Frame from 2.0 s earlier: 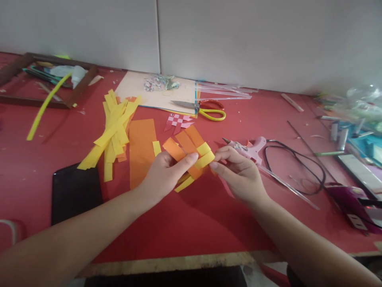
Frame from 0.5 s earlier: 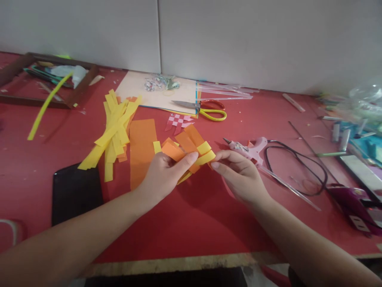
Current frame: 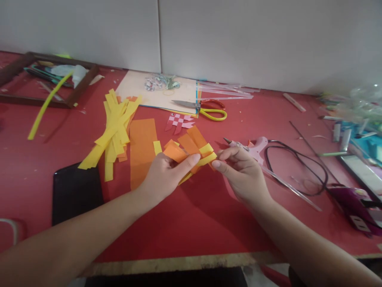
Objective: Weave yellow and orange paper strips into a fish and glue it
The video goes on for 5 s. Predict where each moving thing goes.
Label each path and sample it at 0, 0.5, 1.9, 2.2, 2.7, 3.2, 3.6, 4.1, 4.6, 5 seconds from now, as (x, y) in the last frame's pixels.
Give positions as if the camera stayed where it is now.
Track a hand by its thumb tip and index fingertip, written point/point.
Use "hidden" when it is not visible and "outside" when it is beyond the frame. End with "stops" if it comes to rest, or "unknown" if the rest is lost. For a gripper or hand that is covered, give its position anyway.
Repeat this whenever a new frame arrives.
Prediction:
woven orange and yellow paper piece: (195, 154) (200, 161) (205, 180) (196, 164) (197, 162) (197, 161) (197, 160) (193, 154) stops
left hand: (200, 155)/(199, 158) (203, 161)/(200, 166) (213, 179)/(214, 177) (203, 158)/(202, 157) (208, 168)/(203, 155) (209, 167)/(203, 154) (208, 166)/(202, 156) (203, 159)/(200, 151) (205, 161)/(201, 156) (205, 163)/(202, 156)
right hand: (212, 161)/(221, 161) (211, 164)/(218, 157) (220, 156)/(223, 147) (211, 160)/(213, 153) (214, 158)/(216, 153) (213, 158)/(215, 154) (216, 159)/(216, 150) (215, 158)/(219, 153) (213, 162)/(222, 155) (208, 164)/(212, 161)

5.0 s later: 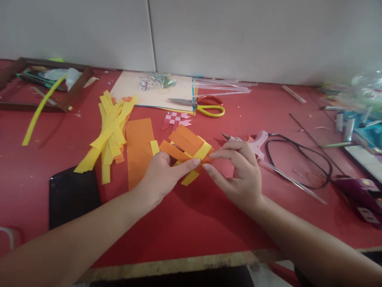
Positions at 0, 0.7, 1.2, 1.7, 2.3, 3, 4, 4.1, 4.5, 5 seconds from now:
woven orange and yellow paper piece: (192, 152) (194, 156) (203, 152) (203, 186) (201, 165) (199, 177) (196, 172) stops
left hand: (202, 160)/(200, 154) (206, 165)/(202, 154) (195, 152)/(207, 152) (191, 148)/(204, 163) (195, 158)/(201, 149) (199, 161)/(198, 153) (190, 158)/(188, 156) (188, 157)/(185, 155) (181, 161)/(181, 153) (193, 191)/(189, 171)
right hand: (206, 162)/(210, 159) (212, 155)/(210, 150) (222, 153)/(222, 151) (224, 174)/(221, 182) (217, 151)/(211, 147) (206, 162)/(201, 156) (208, 164)/(201, 162) (206, 165)/(199, 160) (205, 165)/(193, 158) (202, 170)/(191, 159)

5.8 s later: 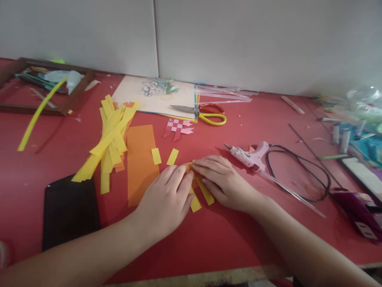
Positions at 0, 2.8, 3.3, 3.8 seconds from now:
pink hot glue gun: (249, 158) (275, 153) (274, 157) (241, 173)
left hand: (190, 191)/(192, 172) (198, 173)/(202, 170) (197, 171)/(199, 172) (174, 173)/(191, 176)
right hand: (206, 177)/(192, 167) (265, 164)/(262, 160) (262, 165)/(258, 164) (240, 177)/(236, 177)

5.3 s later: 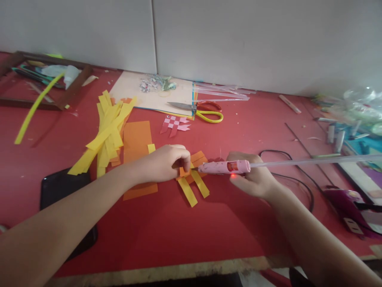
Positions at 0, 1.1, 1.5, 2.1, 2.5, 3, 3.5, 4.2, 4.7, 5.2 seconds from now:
pink hot glue gun: hidden hidden (225, 169) (240, 159) (241, 159) (246, 153) (251, 148) (252, 143) (249, 144) (250, 147)

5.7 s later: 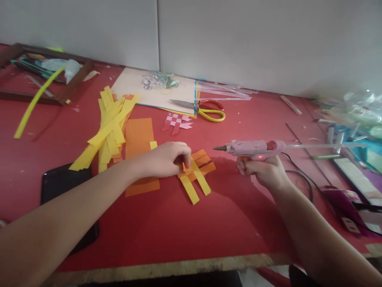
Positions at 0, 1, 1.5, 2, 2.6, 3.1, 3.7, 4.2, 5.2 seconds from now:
pink hot glue gun: (253, 148) (239, 161) (230, 163) (229, 165) (216, 159) (253, 144) (246, 143) stops
left hand: (177, 169)/(185, 170) (177, 168)/(185, 169) (180, 168)/(185, 169) (179, 168)/(187, 169) (187, 169)/(187, 168) (190, 164)/(192, 154) (188, 167)/(191, 160) stops
right hand: (245, 166)/(251, 168) (236, 172)/(228, 170) (233, 172)/(222, 168) (236, 171)/(240, 174) (235, 161)/(241, 164) (260, 147)/(255, 147) (267, 142)/(247, 130) (207, 161)/(212, 159) (207, 158)/(209, 153)

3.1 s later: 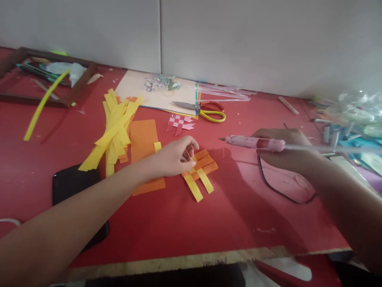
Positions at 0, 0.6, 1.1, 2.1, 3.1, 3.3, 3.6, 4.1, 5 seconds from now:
left hand: (194, 164)/(196, 154) (192, 167)/(195, 160) (194, 167)/(196, 160) (194, 169)/(195, 161) (194, 169)/(197, 169) (195, 169)/(192, 170) (191, 167)/(193, 167) (192, 171)/(197, 166) (191, 172)/(196, 168)
right hand: (260, 146)/(256, 146) (266, 141)/(248, 130) (210, 161)/(215, 158) (210, 158)/(211, 153) (211, 159)/(211, 153) (211, 159)/(211, 153) (211, 157)/(209, 154) (212, 157)/(210, 155) (208, 171)/(199, 171)

